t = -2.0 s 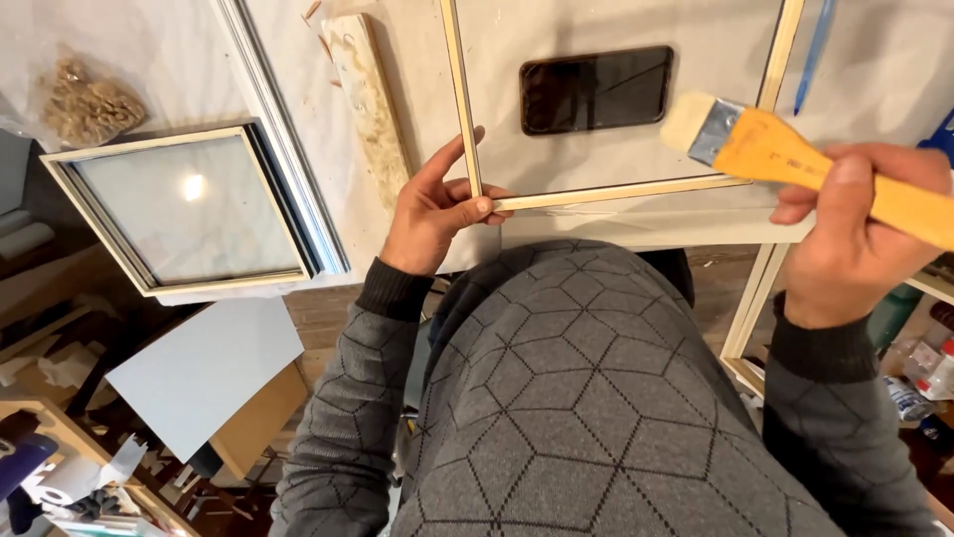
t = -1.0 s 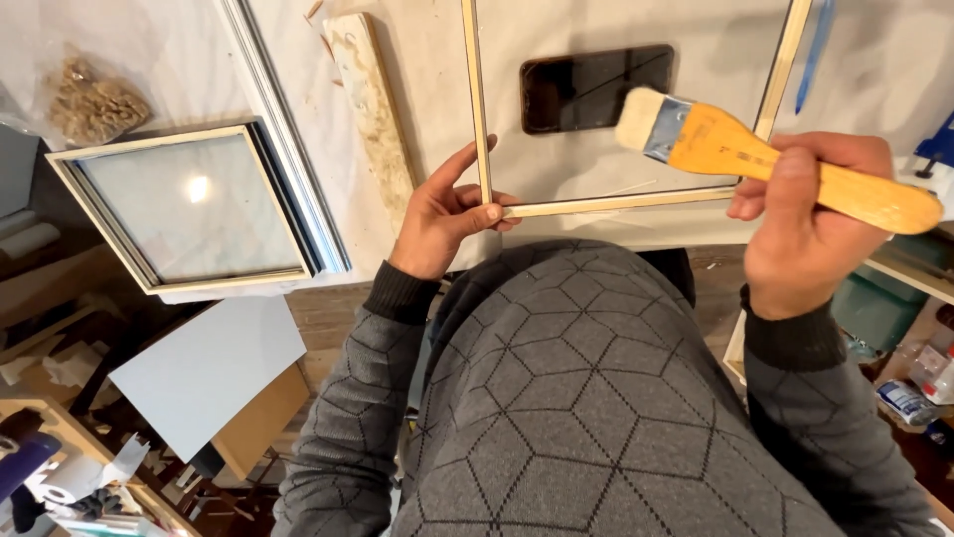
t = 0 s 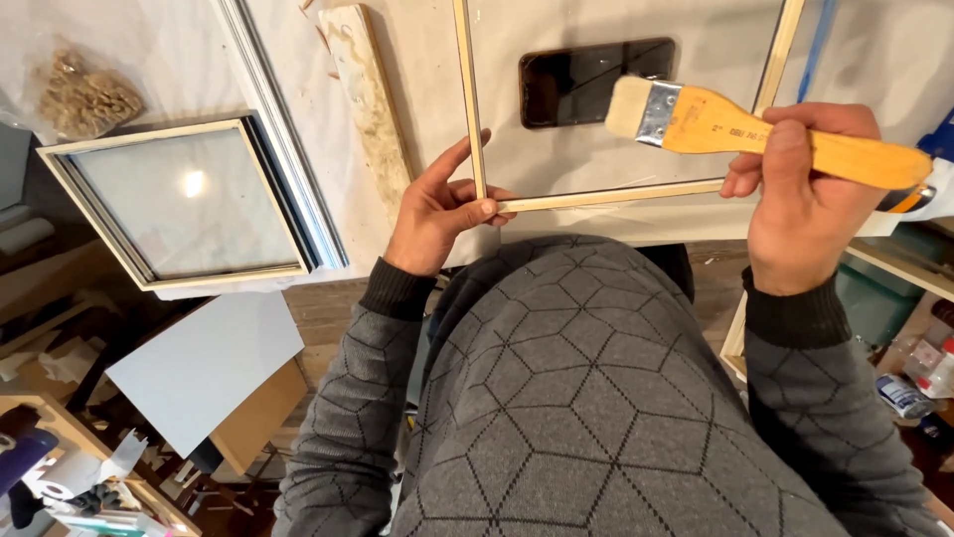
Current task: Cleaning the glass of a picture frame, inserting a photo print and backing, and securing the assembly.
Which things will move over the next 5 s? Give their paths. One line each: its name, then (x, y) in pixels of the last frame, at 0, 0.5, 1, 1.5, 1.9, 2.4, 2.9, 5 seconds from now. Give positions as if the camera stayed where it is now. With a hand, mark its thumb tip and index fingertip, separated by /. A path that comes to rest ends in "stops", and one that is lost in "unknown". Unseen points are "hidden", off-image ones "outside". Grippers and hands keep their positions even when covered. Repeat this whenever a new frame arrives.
wide flat brush with yellow wooden handle: (763, 137) (765, 153) (719, 331) (893, 203) (700, 139) (673, 159) (729, 143) (726, 339)
right hand: (790, 125)/(781, 128) (813, 143)/(799, 145) (747, 324)/(734, 329) (907, 211)/(887, 183) (678, 144)/(689, 120) (657, 155)/(697, 144) (715, 149)/(710, 138) (720, 333)/(726, 328)

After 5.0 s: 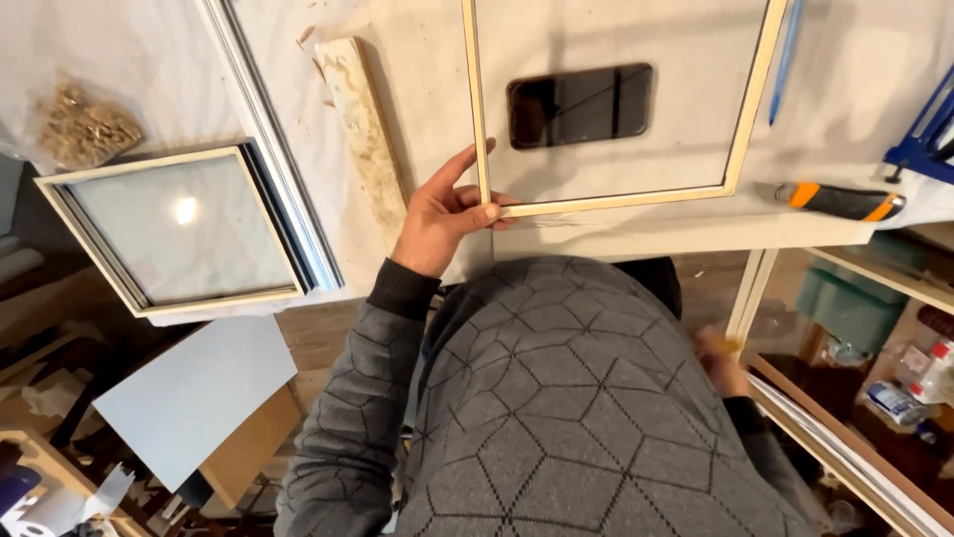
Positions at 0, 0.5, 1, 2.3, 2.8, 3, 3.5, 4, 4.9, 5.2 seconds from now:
light wooden picture frame with glass: (617, 90) (627, 106) (617, 106) (606, 103) (592, 103) (577, 100) (583, 98) (567, 99) (550, 96) (557, 93)
wide flat brush with yellow wooden handle: (721, 345) (637, 239) (592, 287) (779, 114) (826, 218) (842, 255) (765, 184) outside (877, 28) (877, 28)
black smartphone: (580, 104) (580, 104) (580, 104) (580, 104) (580, 104) (580, 104) (580, 104) (580, 104) (591, 60) hidden
left hand: (496, 208)/(484, 139) (501, 225)/(491, 147) (490, 232)/(482, 155) (478, 234)/(468, 159) (472, 236)/(460, 162) (465, 236)/(451, 161) (474, 227)/(456, 149) (464, 231)/(446, 160) (447, 233)/(428, 162) (452, 227)/(436, 158)
right hand: (716, 339)/(722, 334) (650, 266)/(621, 247) (596, 300)/(563, 278) (759, 224)/(724, 210) (861, 99)/(819, 105) (816, 299)/(781, 295) (795, 196)/(763, 183) outside (613, 104)/(633, 21) outside

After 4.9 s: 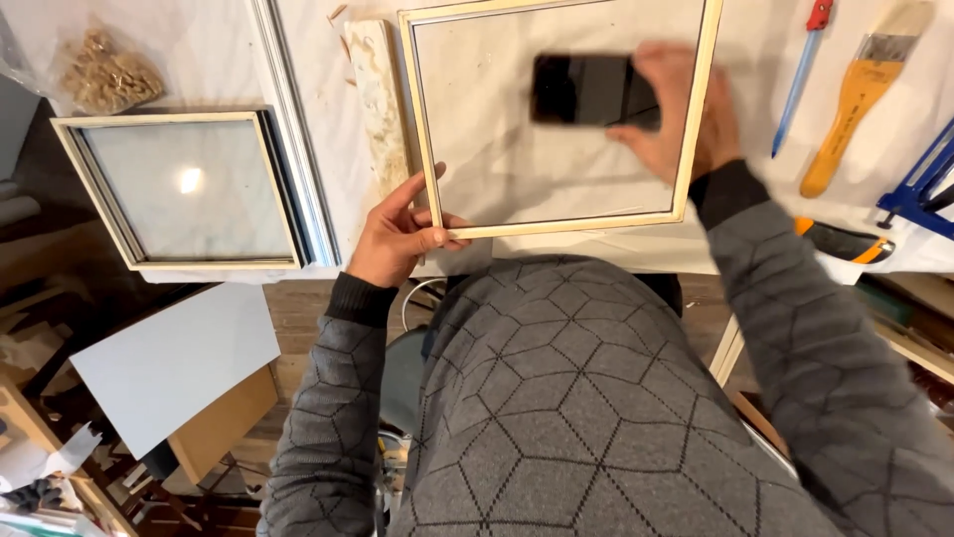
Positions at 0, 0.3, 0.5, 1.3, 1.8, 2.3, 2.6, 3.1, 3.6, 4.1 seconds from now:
light wooden picture frame with glass: (558, 116) (565, 115) (574, 111) (580, 105) (574, 105) (575, 102) (576, 102) (578, 94) stops
black smartphone: (599, 90) hidden hidden hidden hidden hidden hidden outside stops
left hand: (446, 230)/(436, 162) (452, 225)/(445, 160) (462, 221)/(455, 156) (471, 197)/(456, 132) (482, 211)/(455, 133) (479, 204)/(454, 136) (478, 205)/(452, 136) (480, 209)/(453, 140) (480, 203)/(457, 133) (484, 212)/(446, 137)
right hand: (614, 132)/(641, 59) outside/(790, 9) (747, 65)/(728, 67) (657, 203)/(687, 138) (646, 208)/(679, 135) (642, 207)/(680, 132) (642, 211)/(683, 137) (646, 218)/(688, 141) (646, 215)/(688, 133) (637, 239)/(644, 217)

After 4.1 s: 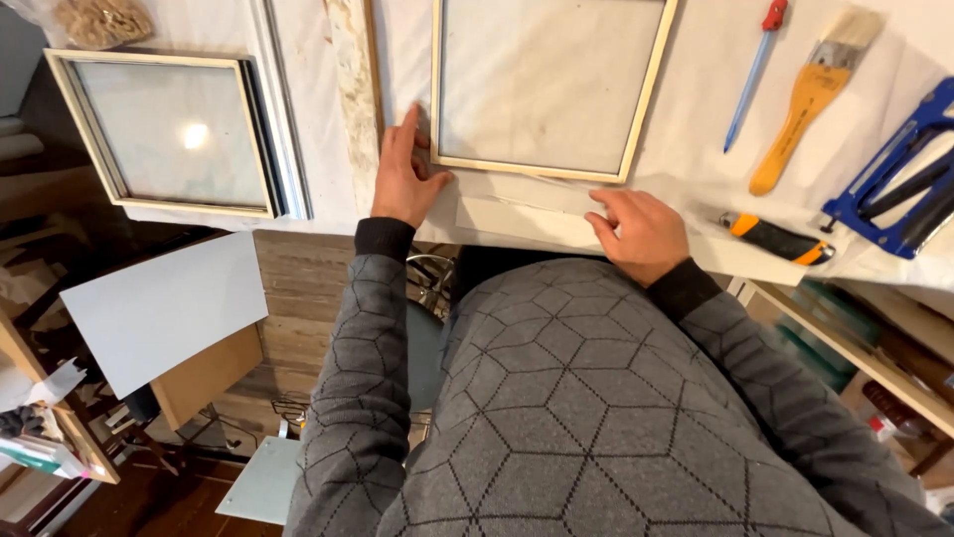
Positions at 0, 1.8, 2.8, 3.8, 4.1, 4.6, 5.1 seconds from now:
wide flat brush with yellow wooden handle: (809, 101) (809, 101) (809, 101) (689, 337) (636, 442) (777, 426) (932, 409)
black photo print with white border: hidden outside (511, 168) (664, 216) (687, 236) (687, 237) (709, 232)
left hand: (450, 181)/(415, 103) outside (383, 206)/(419, 166) (514, 221)/(547, 179) (535, 224)/(575, 182) (531, 223)/(574, 196) (547, 225)/(590, 199)
right hand: (592, 216)/(600, 195) outside (757, 192)/(784, 180) unknown

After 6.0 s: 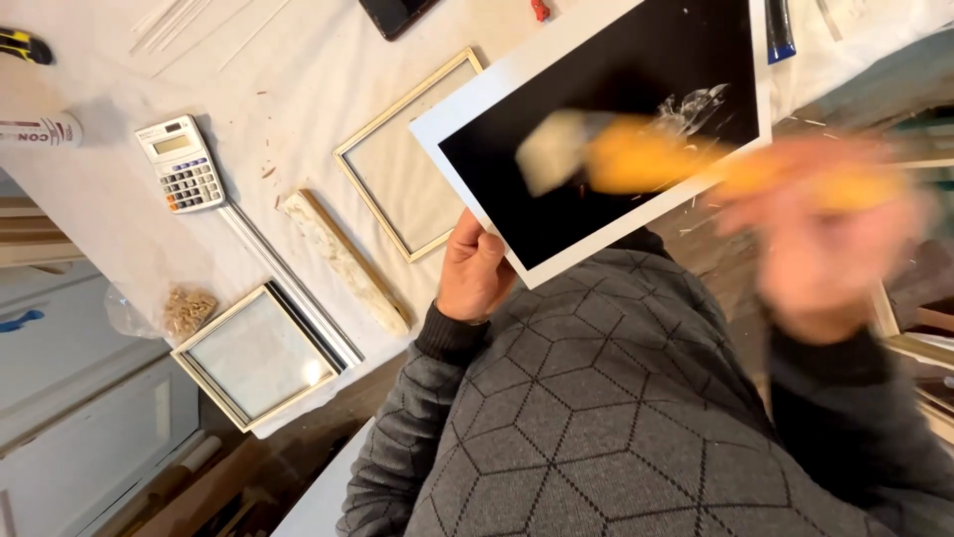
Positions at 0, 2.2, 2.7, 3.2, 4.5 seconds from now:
wide flat brush with yellow wooden handle: (708, 164) outside (919, 42) (819, 65) (783, 363)
black photo print with white border: (608, 122) (630, 137) (631, 138) (620, 142) (641, 152)
left hand: (488, 239)/(510, 198) (504, 237)/(524, 195) (500, 246)/(520, 202) (498, 243)/(516, 196) (506, 245)/(527, 181)
right hand: (859, 170)/(818, 149) (924, 96)/(905, 83) outside/(946, 98) (823, 197)/(803, 162) (802, 385)/(757, 365)

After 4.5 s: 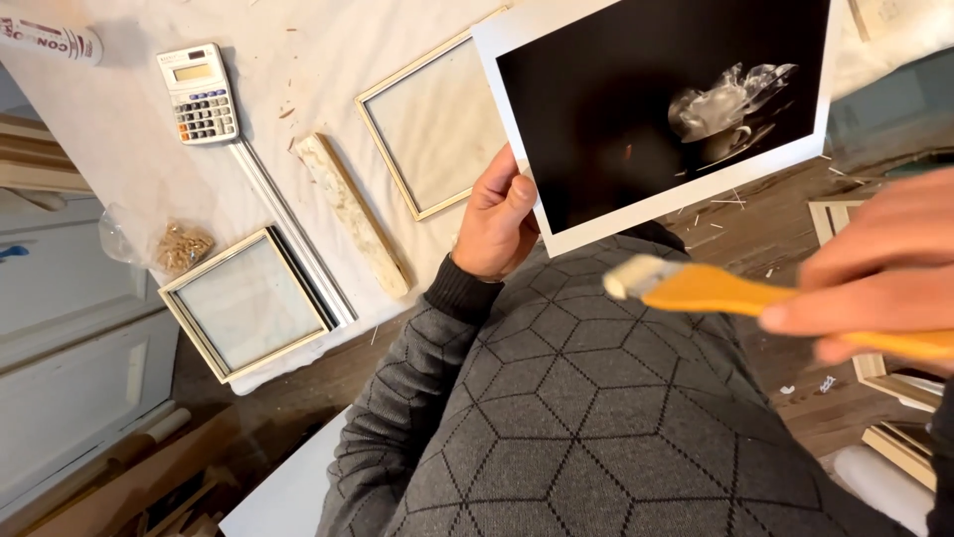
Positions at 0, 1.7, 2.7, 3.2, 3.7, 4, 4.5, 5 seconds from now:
wide flat brush with yellow wooden handle: (783, 306) (784, 254) (817, 153) (712, 154) outside outside outside outside
black photo print with white border: (663, 101) (649, 93) (653, 101) (679, 135) (653, 140) (657, 123) (585, 220) (611, 227)
left hand: (521, 182)/(548, 128) (521, 168)/(543, 121) (519, 196)/(543, 154) (543, 217)/(566, 178) (524, 237)/(546, 200) (541, 274)/(544, 220) (578, 376)/(550, 318) (595, 385)/(567, 326)
right hand: (798, 339)/(755, 317) (901, 275)/(859, 260) (913, 188)/(890, 172) (803, 156)/(779, 133) (890, 108)/(899, 66) (806, 91)/(781, 16) (754, 10)/(740, 3) (733, 59)/(725, 1)

